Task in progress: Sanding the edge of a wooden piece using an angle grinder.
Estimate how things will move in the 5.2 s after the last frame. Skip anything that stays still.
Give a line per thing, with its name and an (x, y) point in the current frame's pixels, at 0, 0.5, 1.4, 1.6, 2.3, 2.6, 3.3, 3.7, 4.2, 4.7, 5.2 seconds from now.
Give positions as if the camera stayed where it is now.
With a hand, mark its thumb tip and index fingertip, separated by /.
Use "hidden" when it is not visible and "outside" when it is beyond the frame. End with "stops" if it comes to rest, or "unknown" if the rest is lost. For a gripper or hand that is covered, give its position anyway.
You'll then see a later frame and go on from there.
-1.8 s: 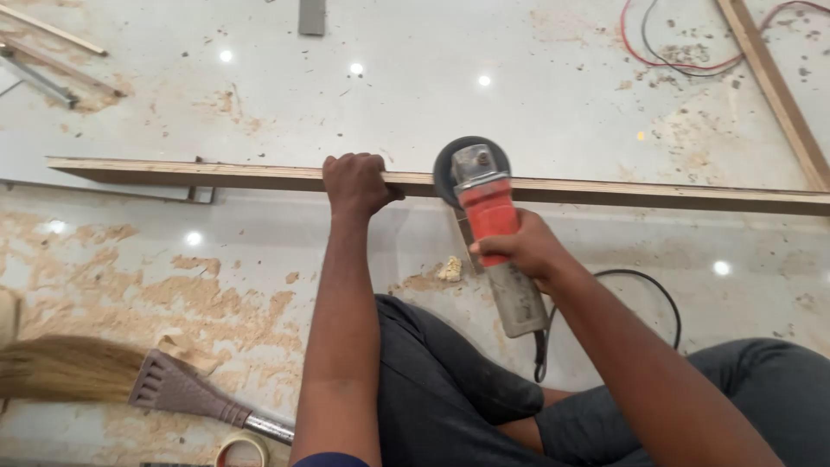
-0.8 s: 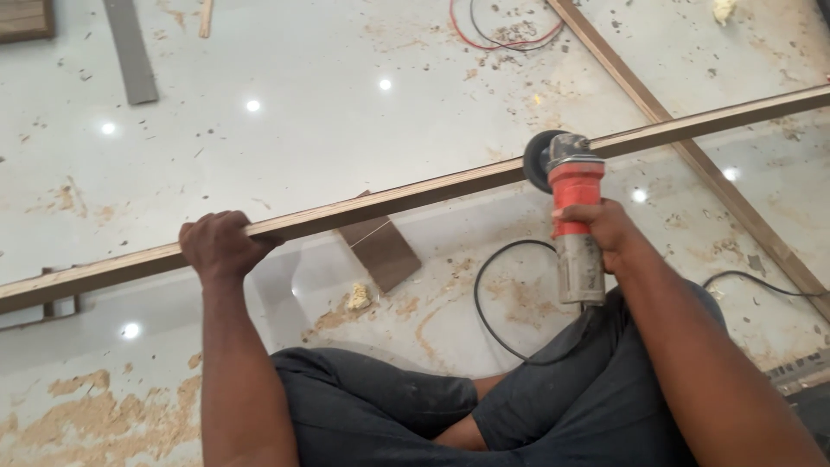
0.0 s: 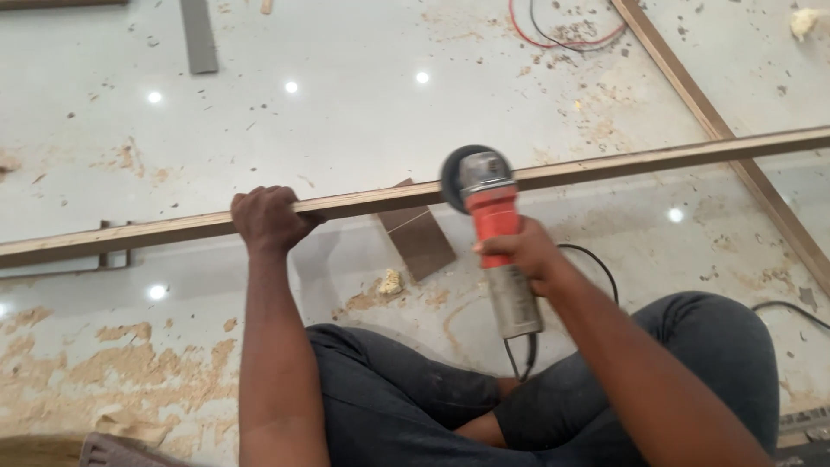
red and grey angle grinder: (497, 233) (456, 225) (690, 211) (613, 220) (483, 228) (588, 215) (648, 210) (447, 233) (543, 218) (717, 196) (522, 219)
long laminated plywood strip: (415, 196) (410, 193) (451, 187) (448, 186) (417, 189) (445, 185) (449, 183) (412, 191) (439, 187) (454, 183) (440, 183)
left hand: (324, 218)/(292, 214) (329, 216)/(297, 209) stops
right hand: (478, 249)/(485, 236) (437, 243)/(446, 227) (671, 206)/(665, 207) (594, 228)/(596, 223) (461, 245)/(470, 230) (563, 222)/(571, 215) (630, 211)/(629, 214) (423, 250)/(435, 233) (520, 227)/(528, 219) (698, 186)/(693, 191) (504, 232)/(509, 221)

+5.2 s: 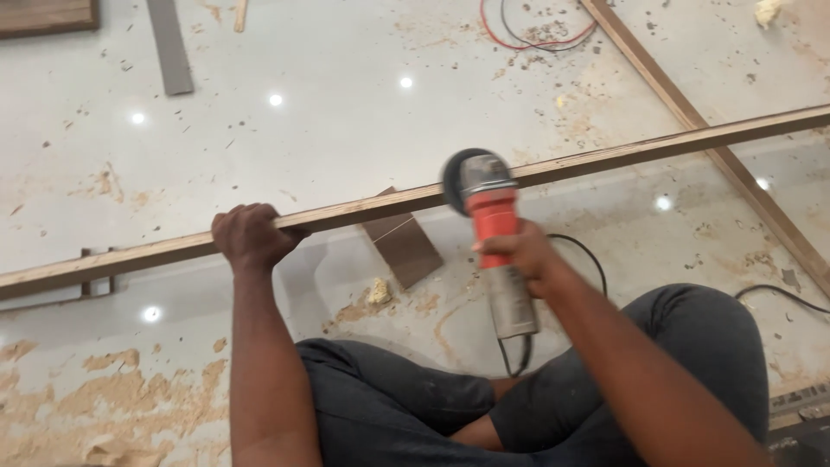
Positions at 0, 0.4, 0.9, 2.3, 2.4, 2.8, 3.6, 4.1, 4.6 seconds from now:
red and grey angle grinder: (495, 233) (405, 248) (590, 205) (422, 254) (392, 251) (509, 233) (706, 187) (665, 183) (645, 184)
long laminated plywood strip: (415, 198) (407, 198) (423, 192) (384, 201) (382, 197) (418, 191) (432, 195) (414, 196) (416, 198)
left hand: (309, 232)/(275, 233) (308, 231)/(276, 226) (307, 229)/(276, 229) (299, 227)/(266, 225) (299, 226)/(266, 222) (304, 222)/(273, 220) (302, 230)/(270, 223) (305, 224)/(290, 198) (389, 217)/(372, 190)
right hand: (478, 248)/(484, 236) (385, 268)/(399, 246) (569, 211)/(573, 210) (408, 279)/(414, 255) (375, 276)/(387, 252) (492, 249)/(496, 233) (699, 185)/(677, 183) (662, 178)/(646, 176) (641, 180)/(625, 176)

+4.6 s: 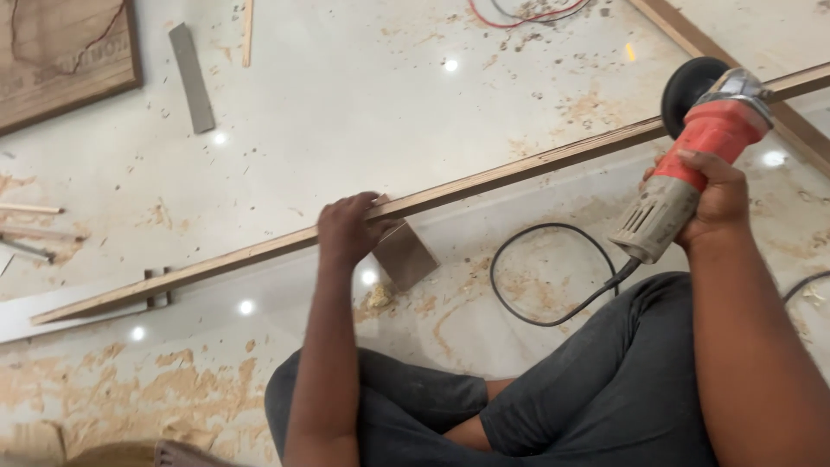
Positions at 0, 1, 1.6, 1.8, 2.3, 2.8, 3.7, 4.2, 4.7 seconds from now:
red and grey angle grinder: (698, 156) (679, 160) (641, 172) (599, 181) (501, 234) (399, 261) (410, 264) (464, 250) (586, 217)
long laminated plywood strip: (421, 201) (426, 198) (436, 192) (416, 216) (386, 218) (370, 219) (373, 221) (394, 212) (407, 212)
left hand: (396, 223)/(377, 199) (500, 190)/(478, 149) (397, 213)/(380, 208) (349, 249)/(327, 244) (328, 246)/(310, 244) (327, 241)/(312, 240) (324, 243)/(314, 240) (327, 241)/(314, 238) (331, 244)/(316, 241)
right hand: (687, 153)/(673, 147) (670, 158)/(655, 155) (626, 187)/(617, 173) (586, 200)/(579, 184) (491, 260)/(495, 231) (384, 288)/(397, 259) (393, 286)/(405, 264) (445, 267)/(455, 248) (566, 220)/(570, 217)

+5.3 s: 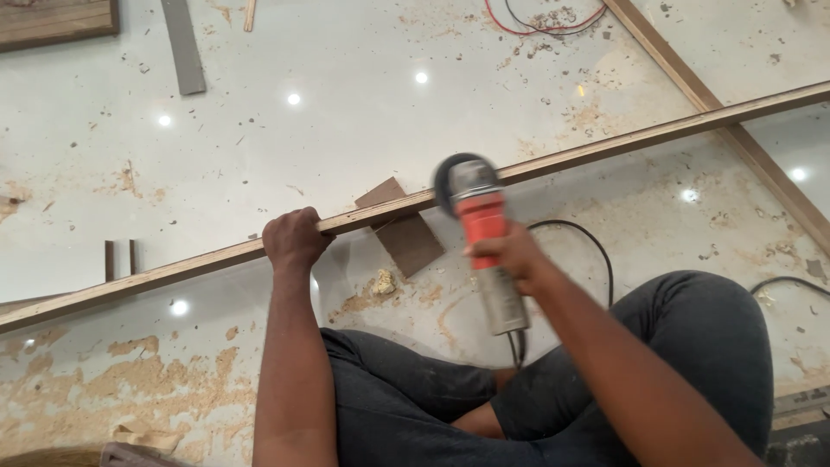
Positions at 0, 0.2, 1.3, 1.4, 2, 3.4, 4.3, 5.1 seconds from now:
red and grey angle grinder: (486, 236) (453, 250) (545, 228) (496, 237) (548, 223) (533, 229) (493, 237) (549, 228)
right hand: (468, 254)/(476, 231) (439, 266)/(446, 245) (529, 245)/(534, 225) (481, 260)/(487, 235) (531, 237)/(536, 222) (516, 245)/(521, 225) (480, 261)/(484, 234) (534, 239)/(538, 226)

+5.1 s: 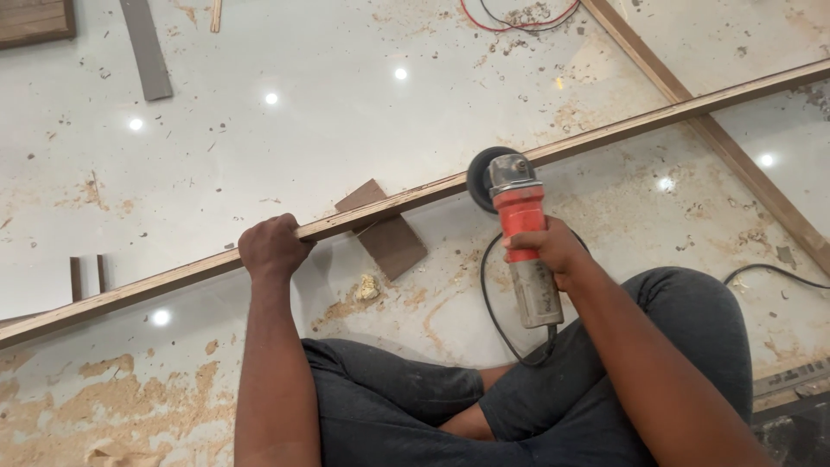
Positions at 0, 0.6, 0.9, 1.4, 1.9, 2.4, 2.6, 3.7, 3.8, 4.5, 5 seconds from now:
red and grey angle grinder: (523, 231) (571, 216) (440, 248) (453, 247) (554, 214) (629, 194) (592, 210) (562, 215) (582, 208) (607, 188) (603, 189)
long laminated plywood strip: (396, 202) (390, 208) (380, 210) (386, 210) (392, 205) (395, 202) (394, 203) (387, 206) (390, 210) (337, 239) (351, 253)
left hand: (313, 239)/(296, 236) (310, 241)/(294, 238) (306, 238)/(293, 235) (306, 234)/(295, 235) (312, 237)/(294, 235) (314, 233)/(295, 234) (313, 235)/(294, 233) (309, 237)/(294, 235) (311, 242)/(292, 240) (213, 298)/(181, 298) (398, 309)/(363, 229)
right hand: (508, 243)/(512, 229) (558, 221)/(555, 214) (427, 274)/(430, 243) (439, 265)/(441, 244) (538, 221)/(539, 212) (618, 192)/(614, 191) (580, 211)/(575, 209) (548, 222)/(545, 221) (569, 208)/(563, 211) (602, 197)/(589, 183) (594, 204)/(581, 191)

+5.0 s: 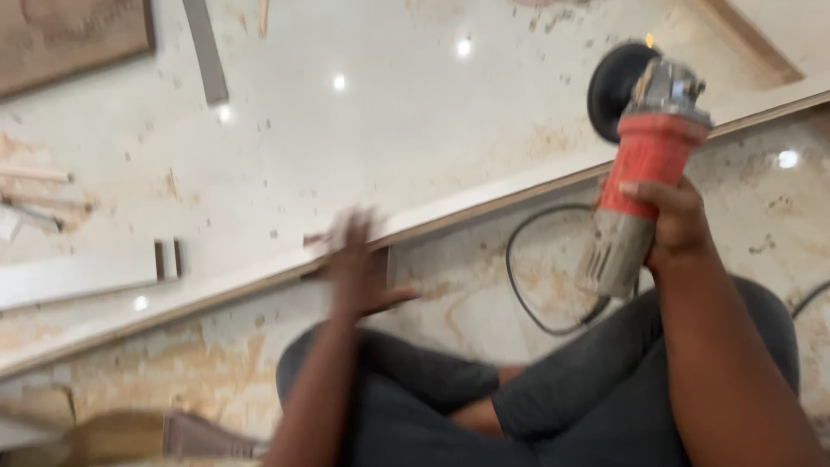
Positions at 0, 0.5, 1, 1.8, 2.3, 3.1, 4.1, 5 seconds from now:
red and grey angle grinder: (645, 171) (676, 168) (638, 179) (456, 242) (450, 234) (634, 182) (434, 238) (673, 169)
long laminated plywood strip: (370, 240) (375, 236) (362, 216) (312, 225) (330, 212) (365, 206) (328, 219) (343, 215)
left hand: (419, 295)/(379, 216) (422, 262)/(397, 211) (366, 220)/(365, 207) (336, 228)/(309, 211) (344, 217)/(321, 216) (346, 224)/(321, 220) (336, 228)/(312, 224) (339, 227)/(317, 222)
right hand: (629, 190)/(618, 173) (661, 187)/(647, 162) (624, 202)/(609, 182) (446, 267)/(449, 236) (434, 255)/(444, 231) (614, 191)/(616, 182) (418, 261)/(430, 233) (651, 166)/(650, 161)

